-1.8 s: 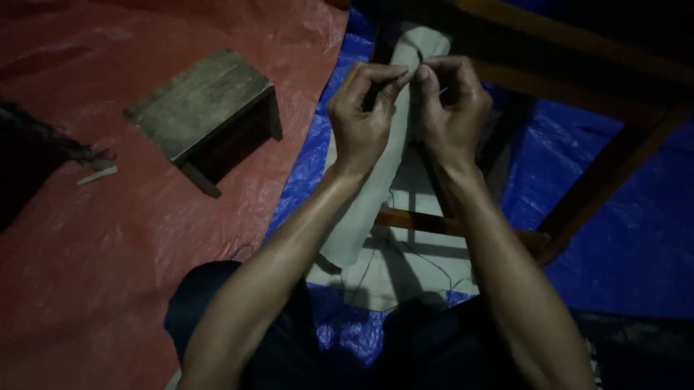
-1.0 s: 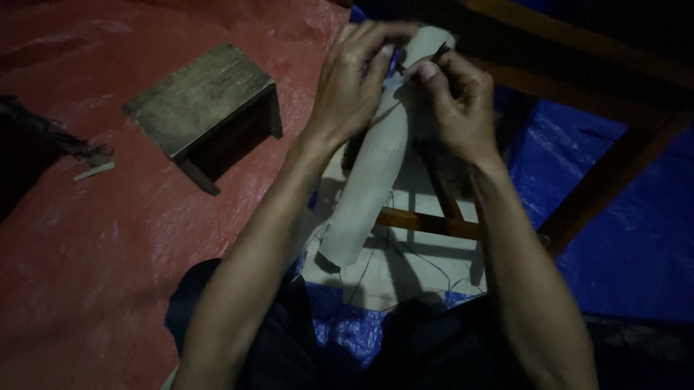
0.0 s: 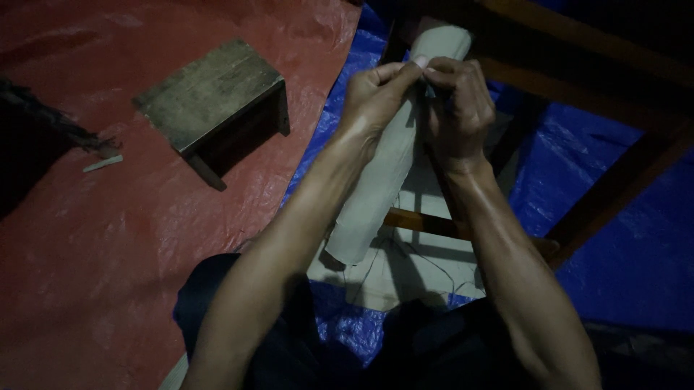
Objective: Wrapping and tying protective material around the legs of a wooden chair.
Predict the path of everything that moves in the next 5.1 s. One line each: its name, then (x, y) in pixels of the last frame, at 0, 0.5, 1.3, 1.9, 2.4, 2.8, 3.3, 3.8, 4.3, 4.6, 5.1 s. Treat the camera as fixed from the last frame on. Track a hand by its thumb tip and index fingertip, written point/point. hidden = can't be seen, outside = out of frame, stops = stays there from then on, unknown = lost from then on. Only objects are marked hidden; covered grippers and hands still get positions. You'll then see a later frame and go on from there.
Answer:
dark raffia tie string: (423, 74) (418, 70) (430, 63) (422, 74) (422, 68) (434, 66) (431, 63) (430, 67) (436, 61) (440, 64) (435, 66)
left hand: (422, 63)/(426, 79) (395, 51)/(399, 60) (422, 81)/(425, 64) (393, 49)/(404, 50) (394, 57)/(401, 60) (434, 74)/(426, 69) (423, 69)/(428, 53) (417, 76)/(425, 44) (428, 69)/(429, 57) (433, 76)/(435, 61) (431, 69)/(428, 62)
right hand: (428, 77)/(432, 70) (443, 83)/(447, 81) (446, 66)/(443, 60) (437, 75)/(441, 72) (445, 69)/(443, 60) (432, 72)/(429, 58) (440, 74)/(437, 67) (455, 63)/(456, 64) (453, 60)/(451, 57) (456, 59)/(455, 56) (451, 74)/(451, 65)

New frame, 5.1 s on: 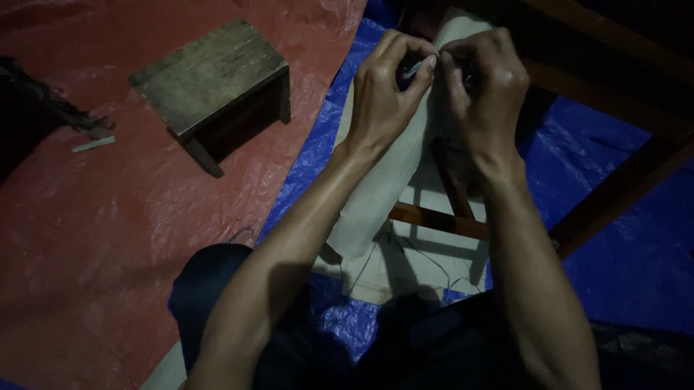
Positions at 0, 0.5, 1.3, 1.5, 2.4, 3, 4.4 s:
left hand: (432, 59)/(429, 52) (427, 58)/(427, 50) (438, 70)/(432, 65) (435, 70)/(431, 69) (437, 72)/(430, 74) (276, 223)/(268, 212) (250, 228)/(251, 213)
right hand: (452, 64)/(453, 54) (444, 63)/(446, 56) (451, 59)/(456, 57) (453, 60)/(454, 61) (479, 42)/(488, 42) (425, 211)/(438, 210) (368, 276)/(368, 270)

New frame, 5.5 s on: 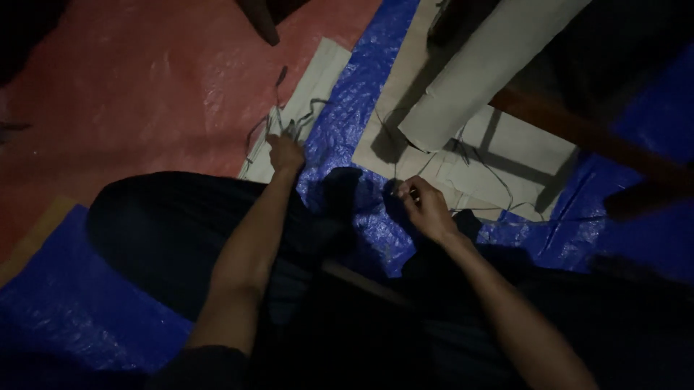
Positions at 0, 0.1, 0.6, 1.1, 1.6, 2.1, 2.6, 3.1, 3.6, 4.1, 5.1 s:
dark raffia tie string: (284, 121) (293, 126) (370, 148) (394, 181) (414, 185) (487, 196) (588, 107) (559, 100) (555, 96) (511, 92) (426, 41)
dark raffia tie string: (309, 114) (315, 118) (341, 143) (384, 183) (381, 159) (383, 165) stops
left hand: (294, 143)/(286, 136) (304, 147)/(294, 145) (370, 162)/(378, 161) (388, 150)/(394, 160) (359, 147)/(335, 135) (332, 161)/(322, 152) (363, 93)/(352, 90) (462, 101)/(434, 36) (450, 49)/outside outside (396, 37)/(388, 32)
right hand: (405, 192)/(404, 189) (405, 194)/(405, 190) (409, 188)/(411, 185) (403, 190)/(402, 199) (453, 188)/(451, 181) (509, 189)/(511, 185) (687, 49)/(644, 90) outside/(612, 18) outside outside (523, 160)/(506, 109)

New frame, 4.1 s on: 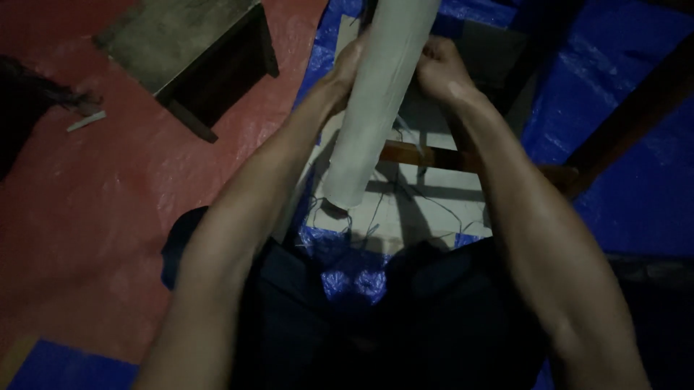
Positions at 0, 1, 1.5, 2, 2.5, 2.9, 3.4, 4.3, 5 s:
dark raffia tie string: (410, 130) (326, 109) (361, 136) (352, 134) (352, 126) (342, 119) (348, 126) (358, 138) (360, 122)
left hand: (381, 26)/(400, 35) (302, 111)/(296, 109) (358, 149)/(359, 132) (350, 143)/(356, 127) (347, 129)/(349, 128) (313, 125)/(313, 127) (378, 132)/(376, 125) (354, 115)/(345, 137) (319, 97)/(334, 108)
right hand: (409, 49)/(395, 44) (427, 179)/(403, 144) (365, 145)/(368, 138) (361, 136)/(359, 135) (357, 131)/(356, 114) (365, 123)/(362, 117) (363, 144)/(363, 135) (363, 138)/(359, 129) (380, 138)/(379, 131)

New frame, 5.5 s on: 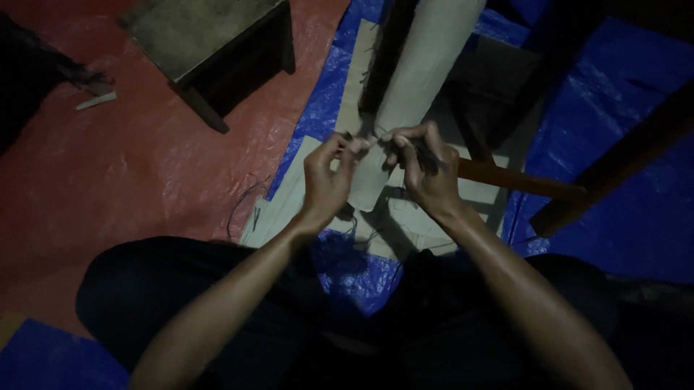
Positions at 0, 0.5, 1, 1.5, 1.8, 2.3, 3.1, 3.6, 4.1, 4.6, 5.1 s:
dark raffia tie string: (380, 134) (377, 144) (381, 148) (379, 148) (380, 143) (377, 138) (383, 152) stops
dark raffia tie string: (340, 220) (340, 220) (340, 220) (340, 220) (340, 220) (340, 220) (340, 220) (348, 215) (439, 211) (451, 145) (487, 57)
left hand: (356, 143)/(360, 150) (382, 138)/(383, 132) (376, 149)/(383, 136) (380, 141)/(376, 135) (385, 129)/(378, 133) (372, 124)/(374, 125) (324, 236)/(322, 235) (332, 229)/(332, 214) (402, 243)/(409, 229) (428, 161)/(447, 153) (409, 45)/(429, 22)
right hand: (402, 137)/(401, 137) (386, 146)/(388, 138) (390, 144)/(391, 147) (389, 152)/(395, 139) (393, 141)/(392, 131) (403, 151)/(405, 143) (482, 135)/(479, 138) (491, 137)/(489, 138) (456, 135)/(445, 141) (452, 139)/(447, 141) (539, 74)/(537, 85)

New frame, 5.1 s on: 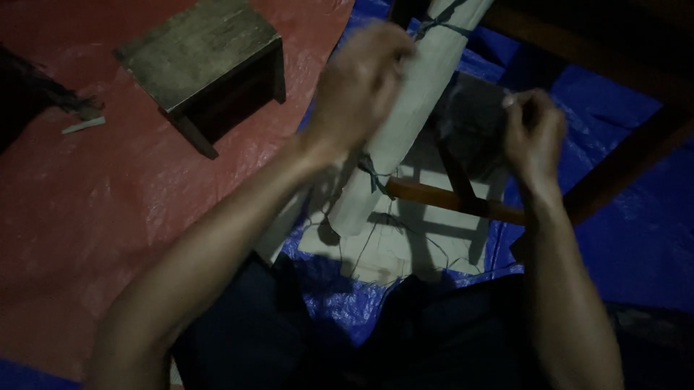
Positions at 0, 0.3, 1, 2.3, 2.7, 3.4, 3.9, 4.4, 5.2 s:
dark raffia tie string: (461, 81) (443, 93) (376, 63) (406, 70) (407, 80) (409, 64) (409, 75) (413, 62) (417, 60)
left hand: (392, 71)/(409, 52) (388, 68)/(391, 39) (367, 63)/(355, 60) (404, 62)/(398, 52) (418, 83)/(408, 74) (398, 61)/(400, 62) (416, 57)/(408, 87) (394, 42)/(395, 54) (416, 65)/(417, 55)
right hand: (509, 97)/(508, 106) (448, 85)/(444, 82) (466, 101)/(474, 106) (418, 79)/(414, 72) (418, 83)/(408, 60) (411, 79)/(413, 79) (429, 74)/(424, 65) (445, 85)/(442, 75) (434, 60)/(436, 56)

